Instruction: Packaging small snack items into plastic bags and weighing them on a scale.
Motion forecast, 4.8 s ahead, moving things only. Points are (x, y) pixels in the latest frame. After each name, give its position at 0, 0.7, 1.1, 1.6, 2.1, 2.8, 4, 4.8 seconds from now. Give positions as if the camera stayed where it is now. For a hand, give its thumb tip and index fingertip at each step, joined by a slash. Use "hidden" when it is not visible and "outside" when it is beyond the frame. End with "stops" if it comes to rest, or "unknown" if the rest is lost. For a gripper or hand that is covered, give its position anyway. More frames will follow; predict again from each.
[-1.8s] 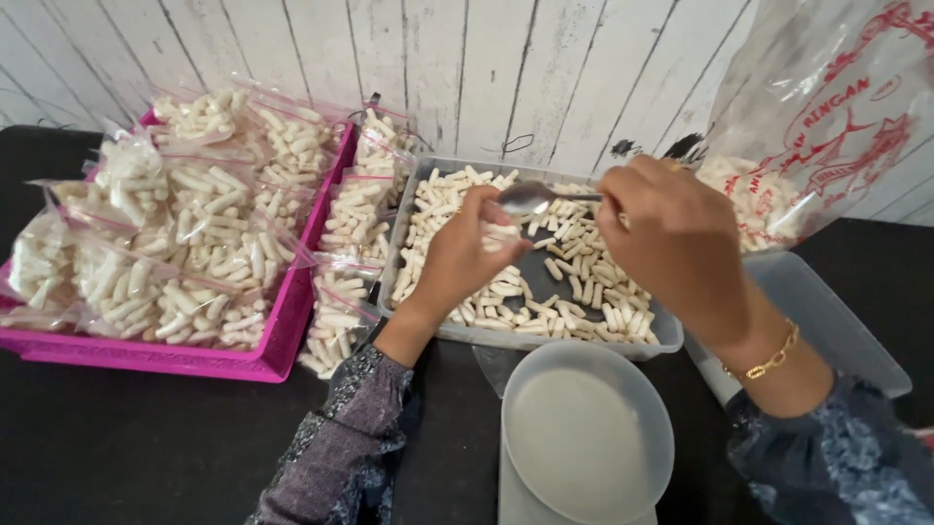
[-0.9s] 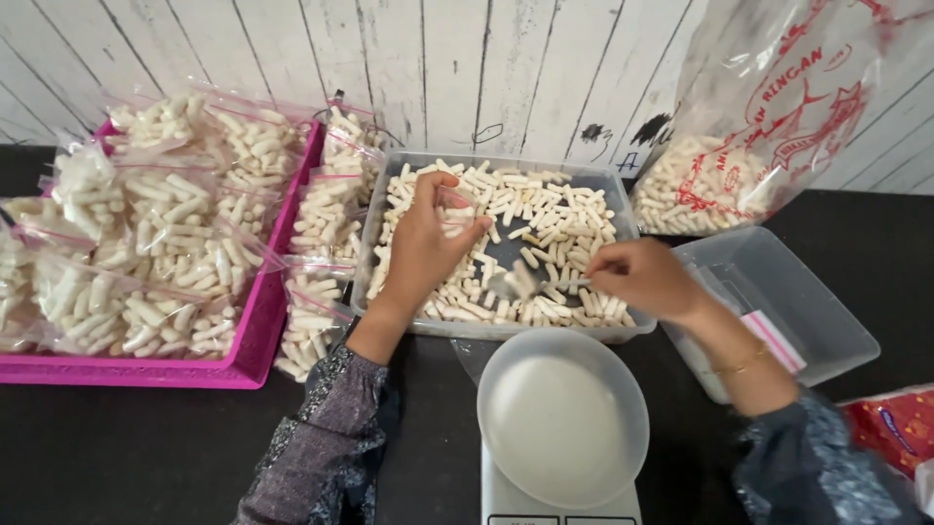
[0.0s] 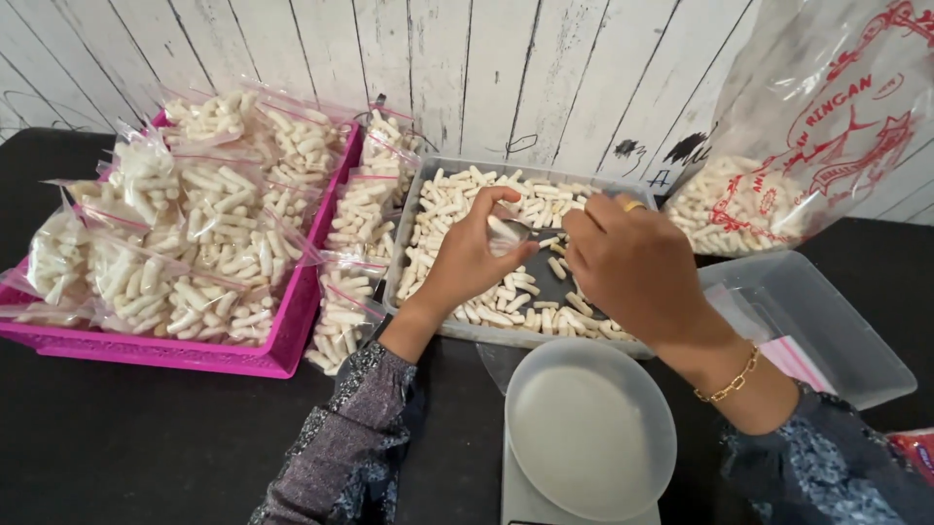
metal spoon: (537, 236) (550, 290) (600, 259) (547, 206) (559, 221) (546, 286) (538, 229) (551, 263)
small clear zip bag: (504, 238) (493, 230) (494, 232) (500, 237) (507, 238) (490, 224) (499, 238) (482, 223)
left hand: (542, 252)/(519, 200) (525, 233)/(498, 185) (527, 237)/(501, 186) (541, 251)/(508, 184) (544, 251)/(519, 184) (524, 228)/(490, 169) (539, 247)/(511, 175) (521, 222)/(487, 167)
right hand: (572, 236)/(587, 237) (581, 285)/(579, 292) (644, 265)/(641, 264) (607, 215)/(609, 217) (618, 231)/(616, 231) (578, 289)/(579, 287) (584, 233)/(585, 228) (577, 269)/(578, 270)

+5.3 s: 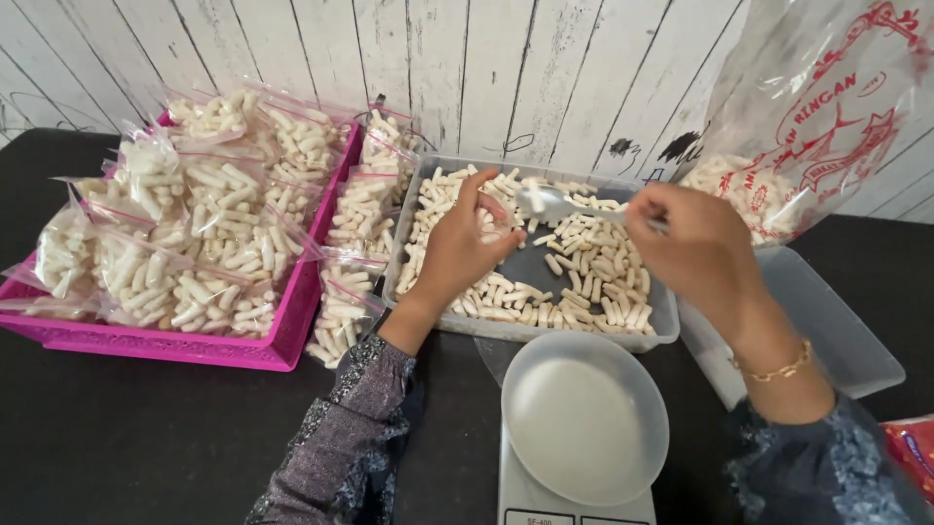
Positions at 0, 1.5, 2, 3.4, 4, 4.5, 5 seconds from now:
metal spoon: (584, 209) (588, 305) stops
small clear zip bag: (493, 227) (555, 268) (568, 409) (571, 419) (605, 275) (556, 250) (544, 265)
left hand: (526, 242)/(497, 172) (588, 245)/(597, 229) (522, 324)/(514, 333) (454, 327)/(478, 333) (611, 283)/(607, 241) (560, 259)/(558, 242) (548, 258)/(542, 257)
right hand: (630, 226)/(629, 232) (580, 249)/(583, 237) (599, 382)/(597, 380) (594, 385)/(594, 380) (639, 270)/(634, 251) (593, 279)/(586, 276) (583, 279)/(578, 274)

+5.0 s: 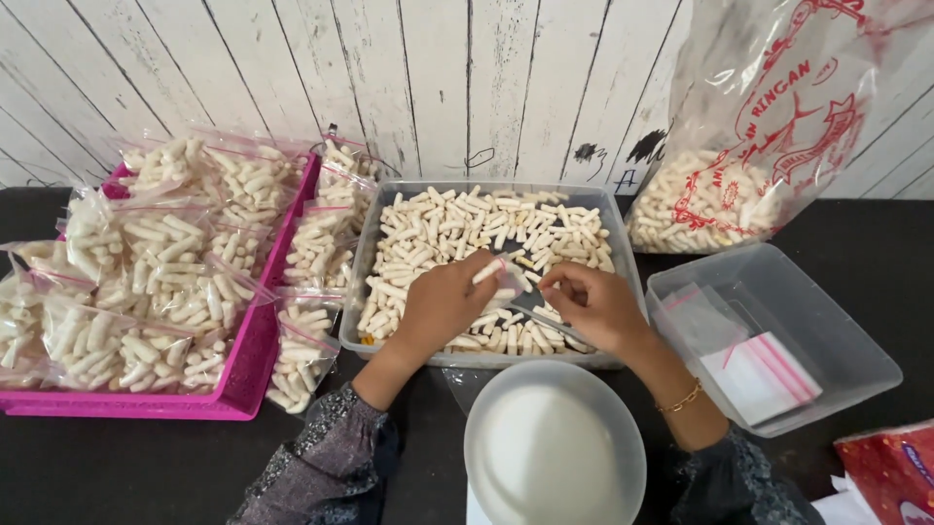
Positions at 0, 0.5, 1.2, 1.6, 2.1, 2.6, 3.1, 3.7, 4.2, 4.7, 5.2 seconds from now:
small clear zip bag: (504, 284) (508, 289) (510, 296) (510, 307) (514, 312) (514, 313) (304, 301) (313, 300) stops
small clear zip bag: hidden hidden hidden hidden hidden hidden hidden hidden (695, 326) (716, 296) (635, 269)
left hand: (502, 278)/(500, 276) (506, 266)/(514, 266) (510, 269)/(513, 266) (515, 281)/(522, 280) (522, 287)/(531, 287) (505, 277)/(521, 259) (21, 152)/(114, 130) (712, 313)/(719, 308) (669, 313)/(664, 326) (721, 267)/(720, 260) (611, 245)/(625, 227)
right hand: (547, 294)/(543, 289) (538, 292)/(539, 286) (539, 295)/(542, 297) (533, 296)/(537, 294) (530, 299)/(534, 297) (535, 292)/(536, 281) (293, 257)/(299, 278) (724, 335)/(739, 334) (692, 346)/(704, 349) (768, 312)/(760, 307) (673, 270)/(690, 259)

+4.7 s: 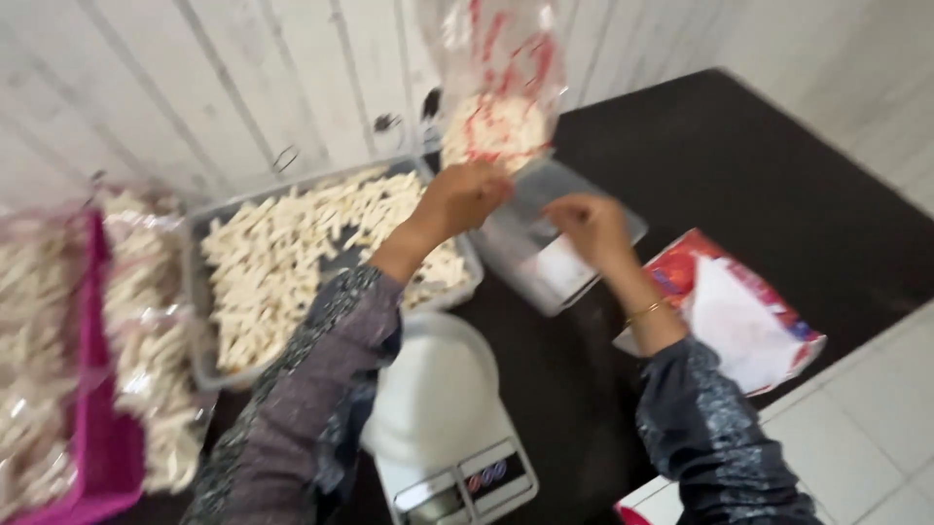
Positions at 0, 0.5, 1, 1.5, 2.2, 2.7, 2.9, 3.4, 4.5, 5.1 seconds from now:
metal spoon: (379, 292) (379, 292) (379, 292) (379, 292) (379, 292) (379, 292) (376, 289) (370, 285) (380, 276) (326, 201)
small clear zip bag: (514, 211) (429, 215) (360, 257) (354, 258) (345, 285) (367, 275) (354, 273) (288, 265) stops
left hand: (507, 188)/(507, 182) (409, 201)/(414, 182) (361, 249)/(347, 223) (345, 267)/(335, 221) (359, 302)/(355, 218) (398, 288)/(365, 237) (380, 295)/(353, 240) (333, 276)/(288, 248) (324, 271)/(283, 249) (325, 277)/(282, 251)
right hand: (552, 209)/(548, 208) (448, 207)/(457, 194) (355, 271)/(364, 240) (373, 236)/(378, 224) (362, 264)/(343, 286) (383, 263)/(356, 268) (357, 299)/(342, 258) (402, 290)/(403, 276) (404, 241)/(398, 250) (367, 144)/(358, 157)

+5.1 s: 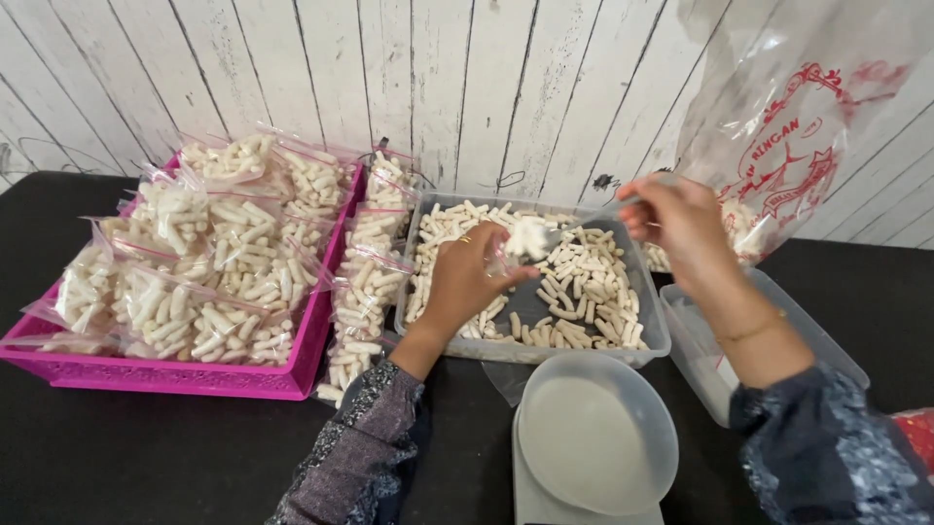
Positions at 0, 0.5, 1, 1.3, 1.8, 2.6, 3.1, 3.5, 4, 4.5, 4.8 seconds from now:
metal spoon: (591, 216) (582, 241) (574, 264) (531, 285) (559, 283) (553, 226) (600, 250) (545, 300) (586, 271) (550, 227) (583, 266)
small clear zip bag: (505, 257) (510, 258) (480, 240) (474, 234) (475, 237) (501, 257) (488, 249) (488, 247) (488, 248) (505, 261) (485, 246)
left hand: (538, 282)/(506, 246) (541, 279)/(515, 249) (516, 241)/(484, 222) (509, 234)/(478, 214) (510, 235)/(483, 221) (537, 271)/(505, 240) (529, 255)/(495, 234) (524, 253)/(493, 233) (525, 254)/(492, 233) (548, 274)/(517, 242) (524, 252)/(489, 232)
right hand: (640, 184)/(623, 192) (531, 238)/(522, 238) (611, 245)/(597, 252) (551, 269)/(537, 275) (609, 267)/(590, 271) (585, 210)/(569, 214) (653, 227)/(635, 237) (567, 282)/(556, 287) (640, 250)/(621, 254) (581, 216)/(572, 219) (618, 243)/(609, 258)

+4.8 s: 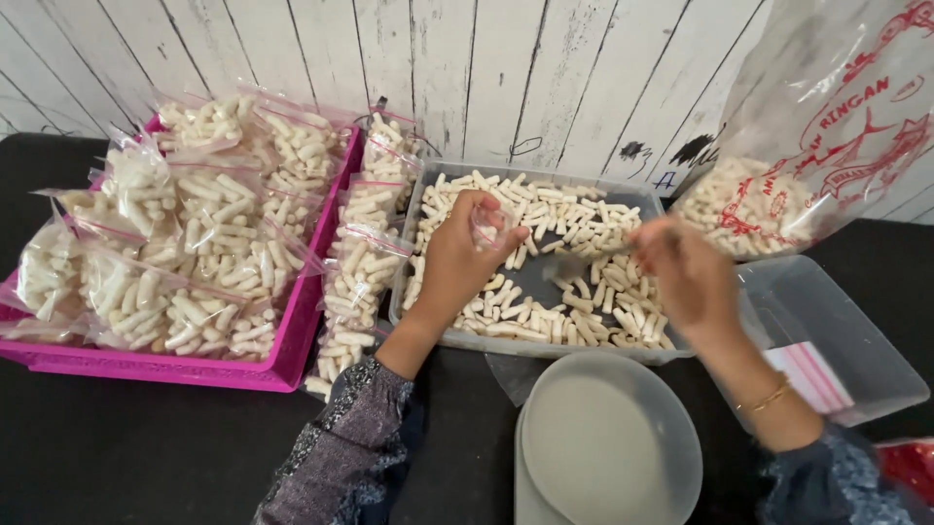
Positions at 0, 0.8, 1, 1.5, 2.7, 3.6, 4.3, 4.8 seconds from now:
metal spoon: (601, 255) (614, 264) (627, 220) (607, 217) (630, 248) hidden (576, 378) (576, 378)
small clear zip bag: (489, 227) (492, 229) (506, 238) (509, 243) (501, 241) (596, 337) (609, 434) (609, 434)
left hand: (534, 235)/(495, 211) (533, 240)/(496, 214) (535, 248)/(507, 224) (530, 258)/(513, 226) (543, 251)/(516, 227) (620, 276)/(620, 267) (486, 370)/(501, 348) (473, 365)/(490, 343)
right hand: (645, 228)/(633, 243) (672, 239)/(650, 245) (702, 184)/(680, 196) (670, 194)/(658, 197) (705, 227)/(689, 233) (601, 331)/(615, 316) (651, 388)/(646, 371) (702, 369)/(679, 359)

